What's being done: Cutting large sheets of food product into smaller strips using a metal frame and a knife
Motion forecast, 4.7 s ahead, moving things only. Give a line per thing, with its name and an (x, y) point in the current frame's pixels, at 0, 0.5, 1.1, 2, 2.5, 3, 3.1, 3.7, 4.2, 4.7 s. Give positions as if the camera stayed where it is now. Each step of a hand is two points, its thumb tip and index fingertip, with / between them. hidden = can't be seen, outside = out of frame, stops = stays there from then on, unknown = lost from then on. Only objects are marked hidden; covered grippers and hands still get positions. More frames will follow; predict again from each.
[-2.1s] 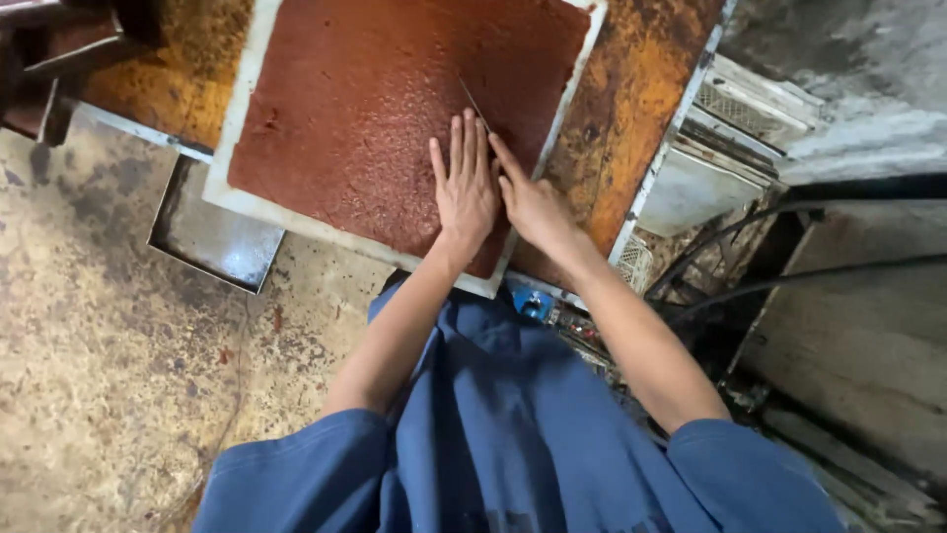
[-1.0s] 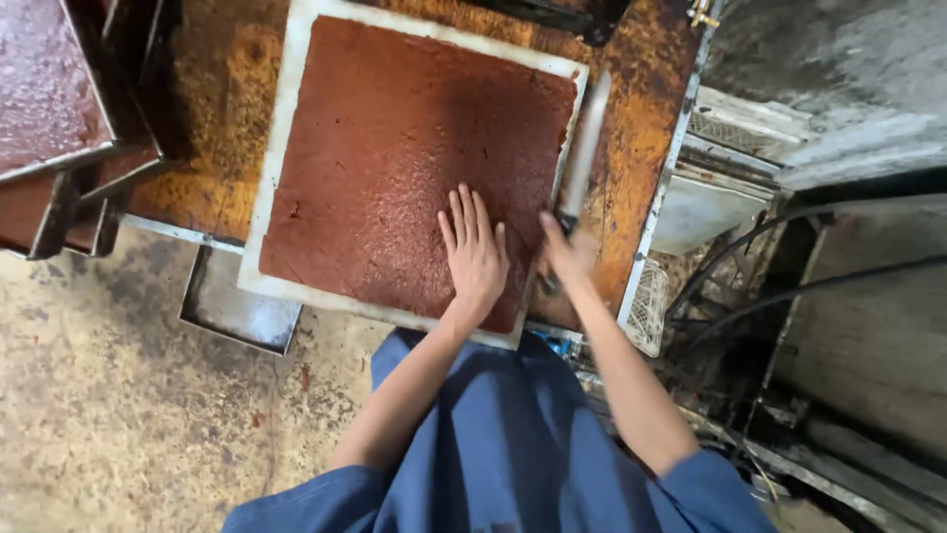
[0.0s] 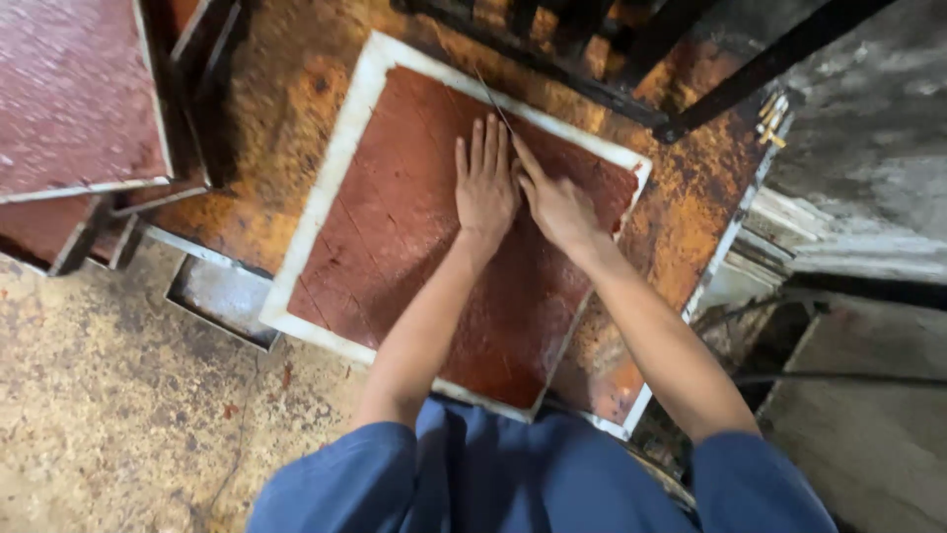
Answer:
black-handled knife: (505, 124) (513, 150) (558, 229) (579, 270) (597, 332) (596, 253) (607, 262) (582, 180) (590, 197) (580, 186)
left hand: (514, 161)/(501, 123) (531, 182)/(513, 146) (550, 223)/(533, 187) (562, 255)/(551, 219) (566, 256)/(553, 221) (545, 266)/(541, 229) (540, 268)/(538, 231) (564, 180)/(550, 141) (563, 183)/(548, 145) (577, 223)/(566, 187)
right hand: (520, 178)/(511, 138) (541, 216)/(530, 171) (575, 292)/(563, 248) (595, 336)/(589, 294) (611, 403)/(607, 364) (566, 285)/(582, 275) (580, 288)/(585, 303) (588, 241)/(583, 199) (600, 257)/(590, 215) (591, 253)/(583, 208)

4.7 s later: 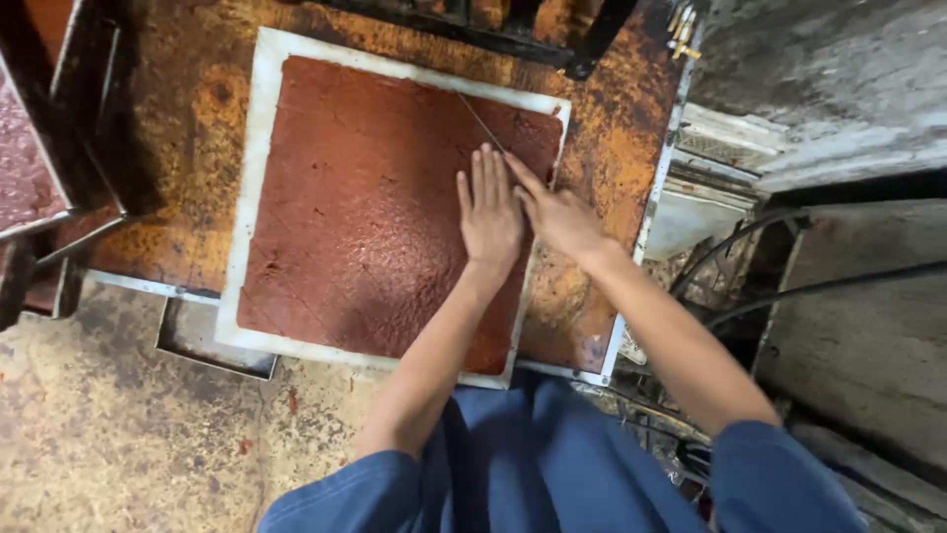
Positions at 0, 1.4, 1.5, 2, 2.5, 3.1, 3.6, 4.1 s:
black-handled knife: (496, 142) (560, 181) (578, 177) (554, 142) (575, 198) (583, 297) (587, 275) (518, 254)
left hand: (514, 183)/(494, 149) (513, 127)/(507, 105) (510, 136)/(499, 99) (547, 170)/(535, 129) (541, 169)/(528, 127) (556, 167)/(570, 123) (533, 89)/(526, 93) outside
right hand: (524, 207)/(504, 163) (536, 229)/(552, 226) (560, 226)/(573, 183) (572, 214)/(565, 172) (583, 259)/(579, 220) (564, 338)/(580, 322) (579, 324)/(604, 310) (386, 237)/(397, 216)

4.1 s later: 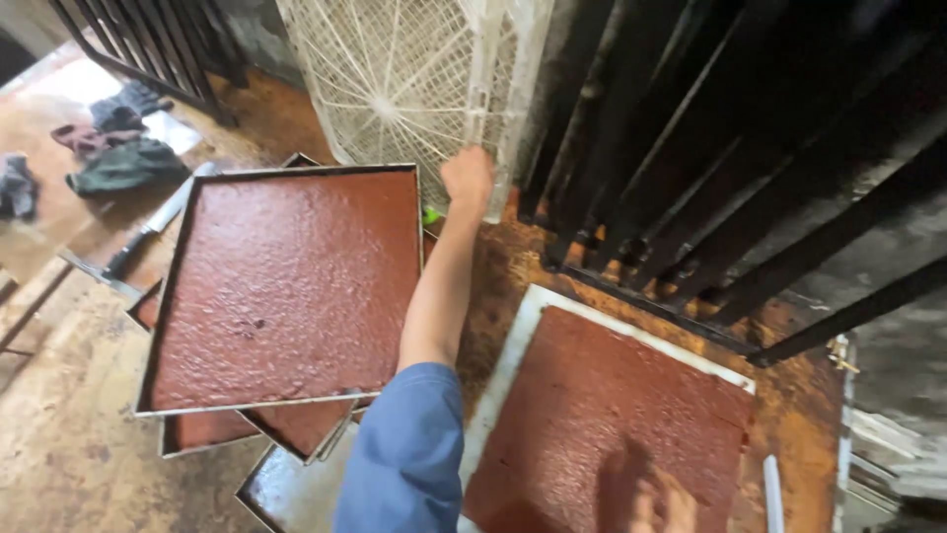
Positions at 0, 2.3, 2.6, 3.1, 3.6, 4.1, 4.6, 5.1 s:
white cutting board: (604, 437) (601, 441) (642, 419) (642, 475) (608, 456) stops
reddish-brown food sheet: (610, 441) (613, 446) (665, 437) hidden hidden hidden hidden hidden
white plastic mesh tray: (388, 101) (626, 438) (677, 451) outside outside outside (612, 472) (612, 472)
left hand: (481, 160)/(477, 168) (502, 438)/(495, 428) (502, 450)/(472, 427) (520, 326)/(522, 323) (489, 424)/(476, 413) (487, 429)/(475, 424) stops
right hand: (620, 477)/(628, 459) (714, 532)/outside outside (829, 511)/(835, 478) outside outside outside outside

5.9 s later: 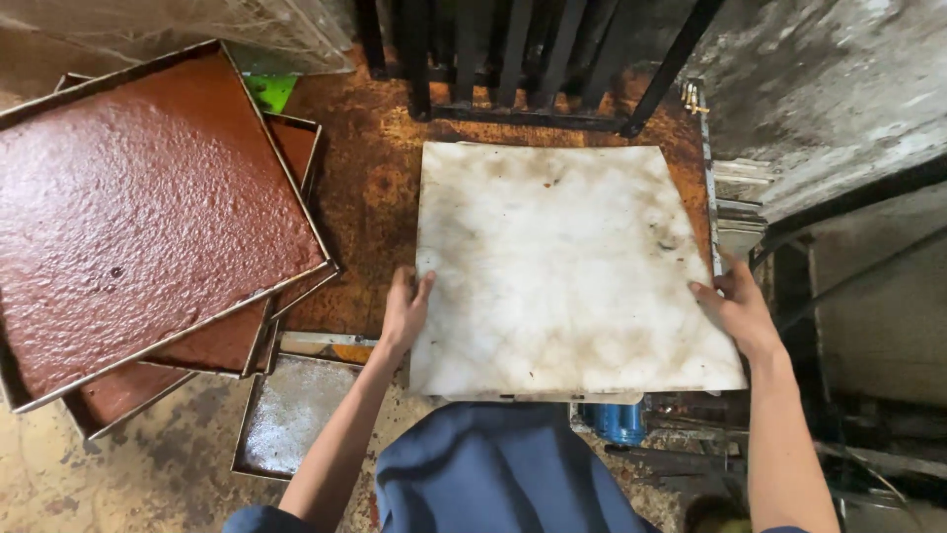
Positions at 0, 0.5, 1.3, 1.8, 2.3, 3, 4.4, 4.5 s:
white cutting board: (559, 266) (605, 47) (567, 66) stops
left hand: (429, 273)/(421, 277) (421, 40)/(443, 52) (462, 187)/(448, 162) outside outside (418, 116)/(402, 62) (459, 300)/(435, 272) (461, 303)/(433, 275)
right hand: (694, 286)/(711, 259) (861, 47)/(812, 49) (621, 196)/(634, 165) (595, 240)/(614, 208) (648, 255)/(646, 246) (642, 357)/(665, 334) (639, 286)/(657, 268) (639, 299)/(660, 282)

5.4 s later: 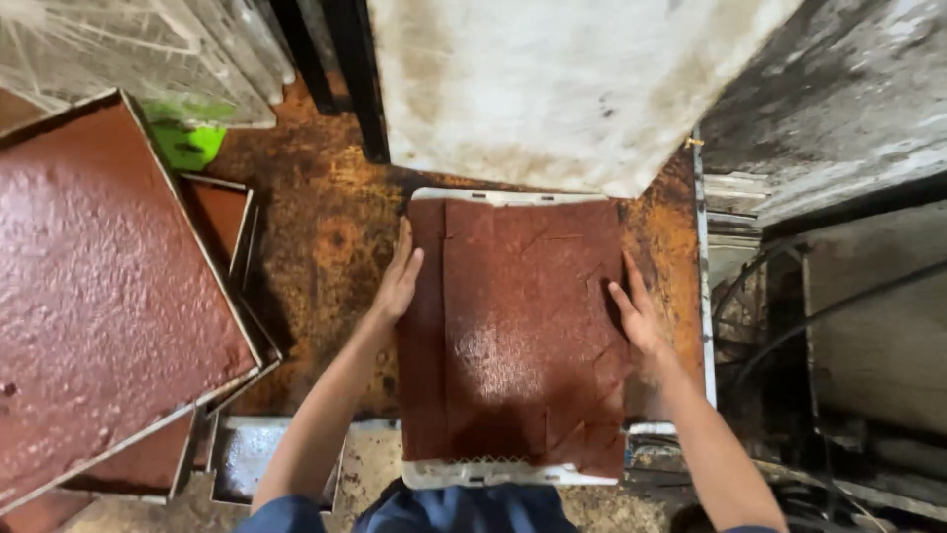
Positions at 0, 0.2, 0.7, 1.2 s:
left hand: (417, 254)/(406, 225) (409, 233)/(397, 206) (421, 339)/(400, 302) (425, 403)/(409, 367)
right hand: (610, 284)/(627, 250) (609, 257)/(629, 222) (607, 334)/(623, 301) (606, 404)/(631, 372)

